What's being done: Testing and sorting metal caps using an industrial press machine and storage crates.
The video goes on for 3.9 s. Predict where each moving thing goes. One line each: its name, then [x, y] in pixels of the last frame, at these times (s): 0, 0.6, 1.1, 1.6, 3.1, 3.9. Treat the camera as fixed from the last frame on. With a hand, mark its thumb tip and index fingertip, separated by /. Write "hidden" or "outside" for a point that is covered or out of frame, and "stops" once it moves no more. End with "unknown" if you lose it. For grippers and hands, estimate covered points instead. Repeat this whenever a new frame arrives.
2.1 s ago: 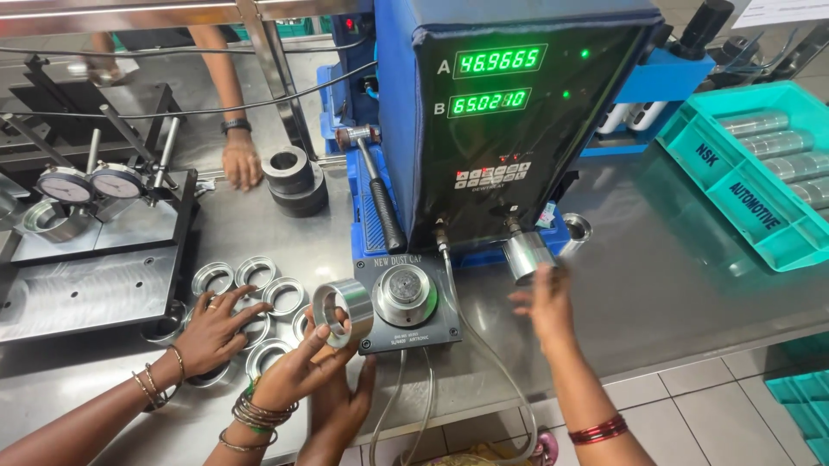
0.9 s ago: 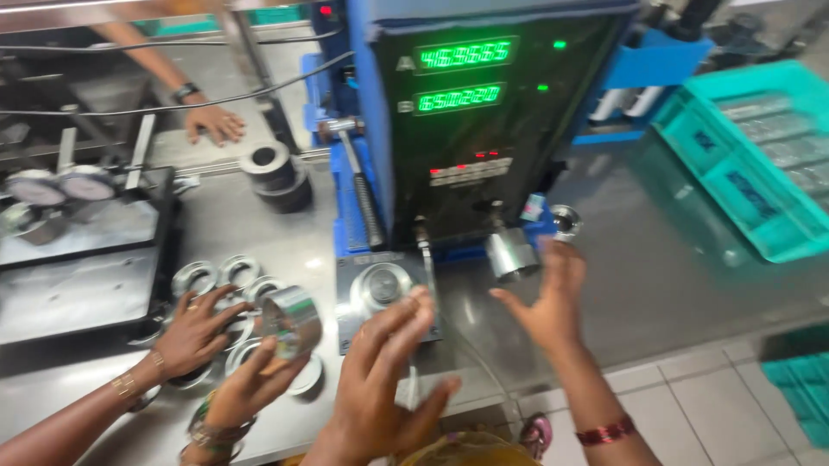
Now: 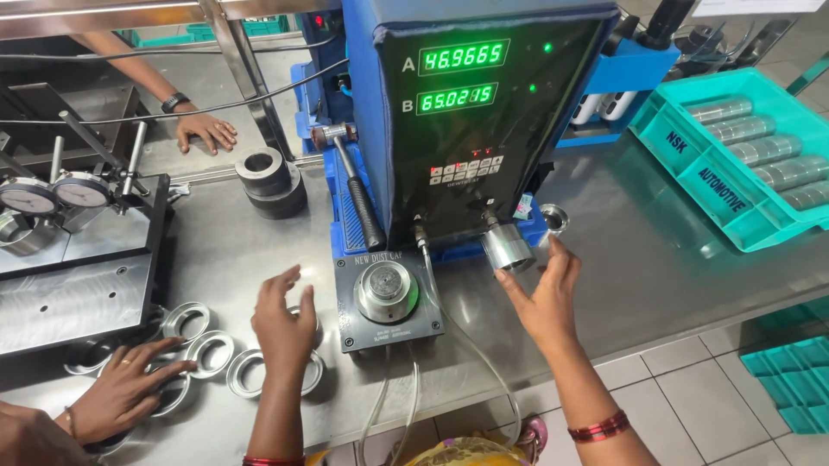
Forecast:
shiny metal cap: [386, 290] [382, 278] [247, 299] [230, 315] [257, 309] [257, 309]
shiny metal cap: [506, 247] [510, 293] [390, 275] [396, 289] stops
shiny metal cap: [553, 217] [553, 217] [553, 217] [553, 217] [517, 251] [519, 257]
left hand: [321, 292]/[306, 267] [411, 299]/[382, 236] [288, 298]/[240, 274] [262, 317]/[231, 295] [342, 307]/[333, 284] [326, 283]/[309, 256]
right hand: [497, 274]/[555, 233] [500, 291]/[519, 257] [370, 305]/[383, 247] [563, 258]/[566, 246] [532, 251]/[521, 257] [539, 257]/[543, 254]

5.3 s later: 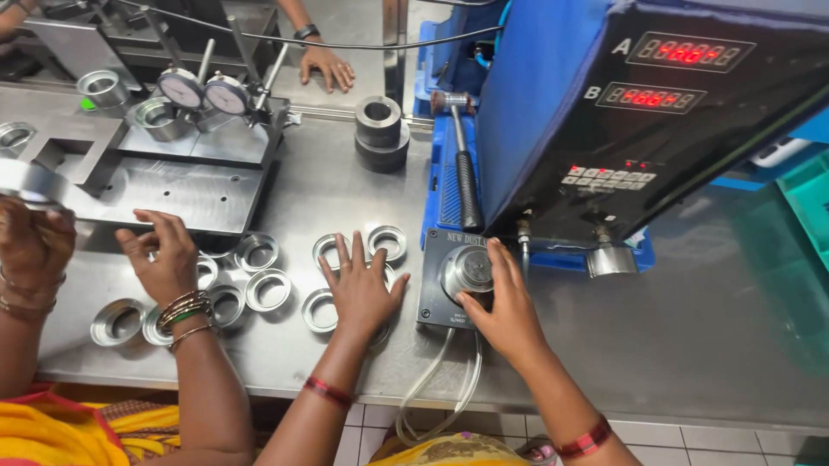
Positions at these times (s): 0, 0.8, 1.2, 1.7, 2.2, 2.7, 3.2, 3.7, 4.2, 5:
shiny metal cap: [332, 252] [297, 251] [297, 251] [297, 251] [297, 251] [297, 251] [297, 251] [297, 251] hidden hidden
shiny metal cap: [469, 272] [480, 276] [487, 276] [472, 252] [315, 313] [383, 289] stops
shiny metal cap: hidden hidden hidden hidden [405, 315] [462, 321] [529, 319] [617, 297] [620, 285] [620, 268]
left hand: [405, 278]/[382, 256] [496, 298]/[470, 245] [414, 251]/[401, 223] [488, 282]/[461, 215] [380, 341]/[391, 319] [405, 306]/[394, 276] [539, 331]/[524, 320] [542, 321]/[528, 264] [514, 303]/[515, 279] [470, 290]/[470, 278]
right hand: [461, 296]/[490, 241] [624, 361]/[655, 343] [621, 365]/[660, 349] [617, 349]/[646, 343] [518, 308]/[512, 292] [483, 331]/[466, 310] [543, 343]/[572, 284] [592, 308]/[651, 304] [598, 292]/[651, 295] [630, 278]/[637, 272]

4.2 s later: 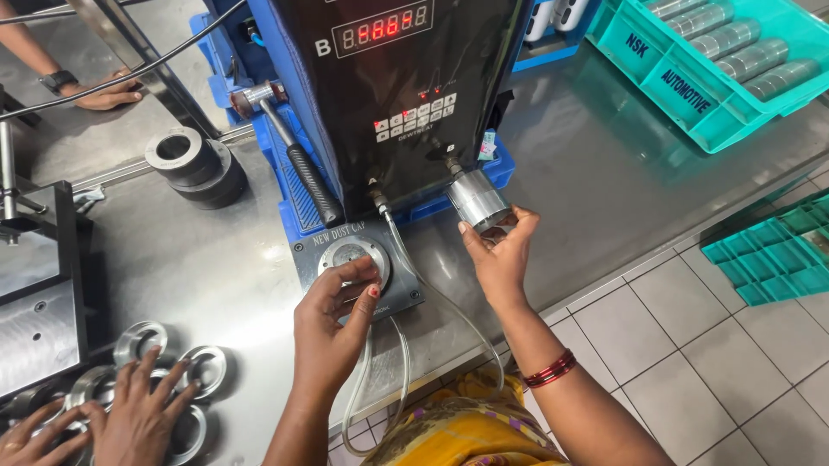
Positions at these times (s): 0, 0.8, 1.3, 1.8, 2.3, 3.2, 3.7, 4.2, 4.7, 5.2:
shiny metal cap: [483, 208] [469, 197] [469, 197] [450, 260] [334, 266] [343, 271] [359, 276] [358, 270] [360, 259] [360, 259]
left hand: [375, 289]/[368, 263] [328, 300]/[326, 285] [302, 307]/[302, 295] [272, 329]/[272, 318] [238, 371]/[238, 360] [294, 333]/[279, 316] [340, 285]/[297, 279] [350, 298]/[290, 283] [210, 439]/outside [442, 265]/[369, 230]
right hand: [463, 227]/[507, 207] [481, 203]/[489, 191] [499, 189]/[485, 199] [453, 261]/[450, 237] [321, 298]/[326, 237] [534, 266]/[559, 230] [543, 277]/[555, 241] [542, 282]/[551, 244] [543, 285]/[548, 248] [576, 286]/[573, 245]

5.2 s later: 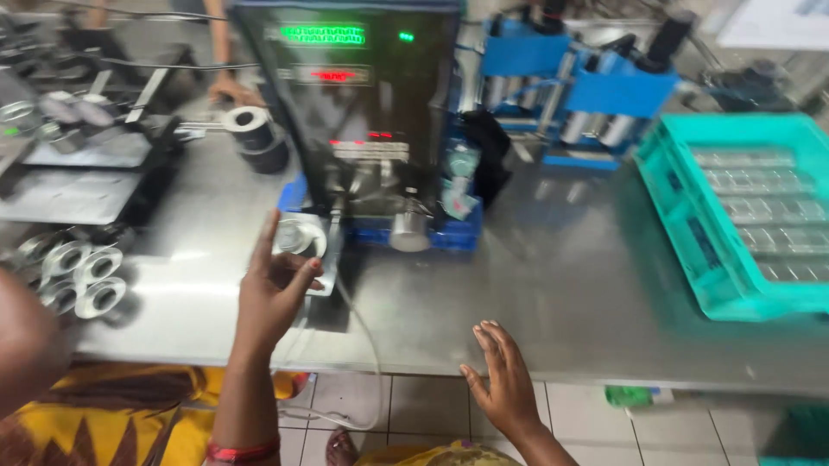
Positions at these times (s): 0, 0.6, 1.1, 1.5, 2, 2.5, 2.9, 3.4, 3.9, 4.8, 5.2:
shiny metal cap: hidden hidden hidden hidden hidden hidden hidden [693, 229] [586, 271] [547, 285] [515, 297]
shiny metal cap: hidden hidden hidden hidden hidden hidden hidden hidden hidden [707, 254] [602, 226]
shiny metal cap: hidden hidden hidden hidden hidden hidden hidden hidden hidden [686, 254] [642, 238]
left hand: [314, 265]/[279, 216] [564, 302]/[583, 277] [770, 236]/[788, 217] [765, 223]/[768, 205] [750, 237]/[751, 233] [761, 245]/[750, 237] [761, 249]/[759, 241] [771, 189]/[755, 189] [628, 230]/[630, 241] [600, 274]/[589, 255] [567, 289]/[561, 277]
right hand: [467, 365]/[480, 327] [703, 335]/[700, 316] outside [774, 231]/[767, 204] [756, 234]/[761, 213] [770, 244]/[767, 209] [784, 245]/[775, 210] [787, 237]/[768, 209] [766, 229]/[747, 230] [701, 284]/[691, 273] [644, 265]/[643, 255]

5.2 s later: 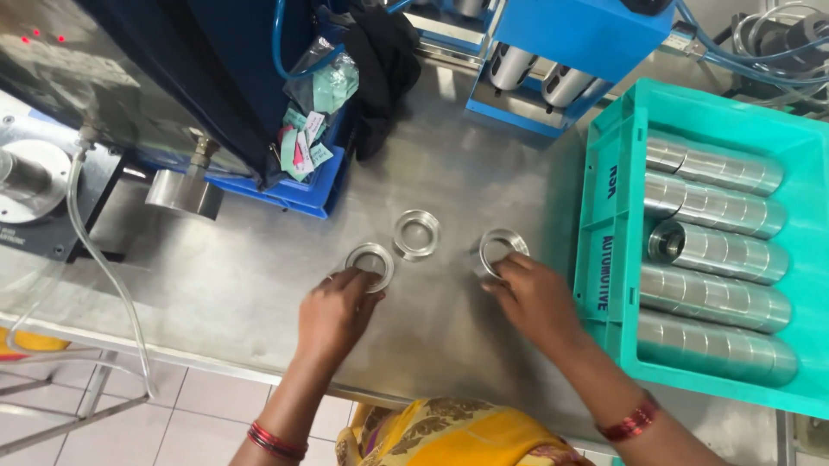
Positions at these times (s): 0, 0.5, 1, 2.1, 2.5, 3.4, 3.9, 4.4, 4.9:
shiny metal cap: [369, 265] [365, 270] [360, 275] [370, 266] [370, 266] [379, 268] [382, 290] stops
shiny metal cap: [416, 233] [416, 233] [416, 233] [422, 213] [420, 230] stops
shiny metal cap: [501, 251] [416, 305] [416, 305] [416, 305] [416, 305] [416, 305] [429, 318] [431, 325] [428, 317]
shiny metal cap: hidden hidden hidden [485, 280] [463, 269] stops
shiny metal cap: hidden hidden hidden [520, 258] [484, 245] [518, 258] stops
shiny metal cap: hidden hidden hidden hidden hidden [747, 267] [730, 272] [717, 265] [712, 270]
left hand: [380, 296]/[376, 279] [377, 281]/[388, 260] [368, 280]/[382, 252] [423, 210]/[408, 196] [446, 264]/[454, 247] [401, 300]/[406, 262] [439, 345]/[428, 327] [432, 330]/[433, 330] [439, 351]/[430, 334]
right hand: [489, 288]/[494, 274] [647, 268]/[622, 242] [664, 260]/[655, 251] [513, 266]/[505, 265] [493, 255]/[482, 257] [541, 285]/[535, 258] [755, 296]/[732, 269] [741, 285]/[722, 275] [743, 283]/[744, 271]

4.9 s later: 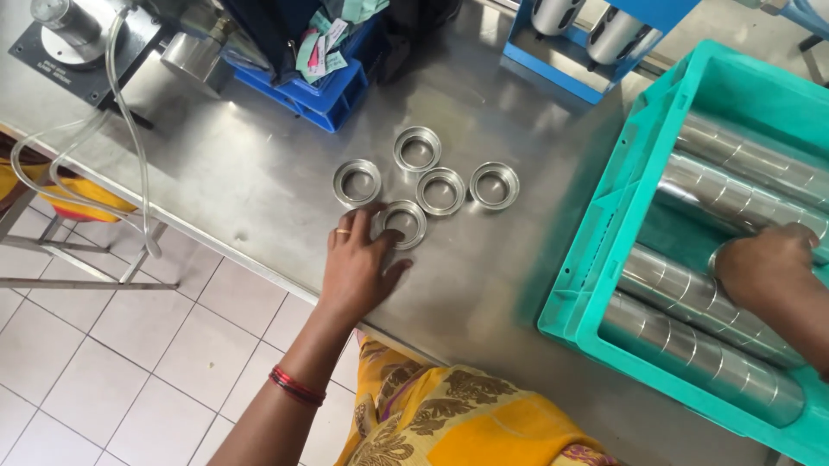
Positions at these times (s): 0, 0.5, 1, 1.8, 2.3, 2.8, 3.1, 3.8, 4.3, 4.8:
shiny metal cap: [403, 224] [414, 245] [411, 232] [398, 230] [390, 228] [351, 217] [329, 210] stops
shiny metal cap: [720, 263] [687, 260] [488, 255] [431, 241] [434, 215] stops
shiny metal cap: hidden [753, 247] [521, 254] [506, 239] [488, 256] [456, 200] [456, 193] stops
shiny metal cap: hidden hidden [776, 263] [776, 263] [776, 263] [776, 263] [773, 276] [475, 258] [453, 257] [453, 257]
short stack of metal caps: hidden hidden hidden [732, 297] [732, 297] [732, 297] [732, 297] [732, 297] [719, 299] [745, 258]
left hand: [404, 259]/[400, 239] [407, 248]/[400, 233] [396, 220]/[414, 199] [427, 238]/[434, 218] [418, 232]/[422, 182] [414, 219]/[415, 171] [430, 188]/[438, 149] [436, 176]/[444, 154] [619, 276]/[646, 258] [741, 286]/[712, 226]
right hand: [751, 284]/[757, 273] [719, 294]/[709, 270] [488, 285]/[493, 270] [494, 266]/[498, 243] [513, 250]/[513, 240] [459, 240]/[499, 179] [762, 261]/[826, 251] [481, 296]/[470, 277] [688, 308]/[759, 275] [724, 271]/[757, 242]

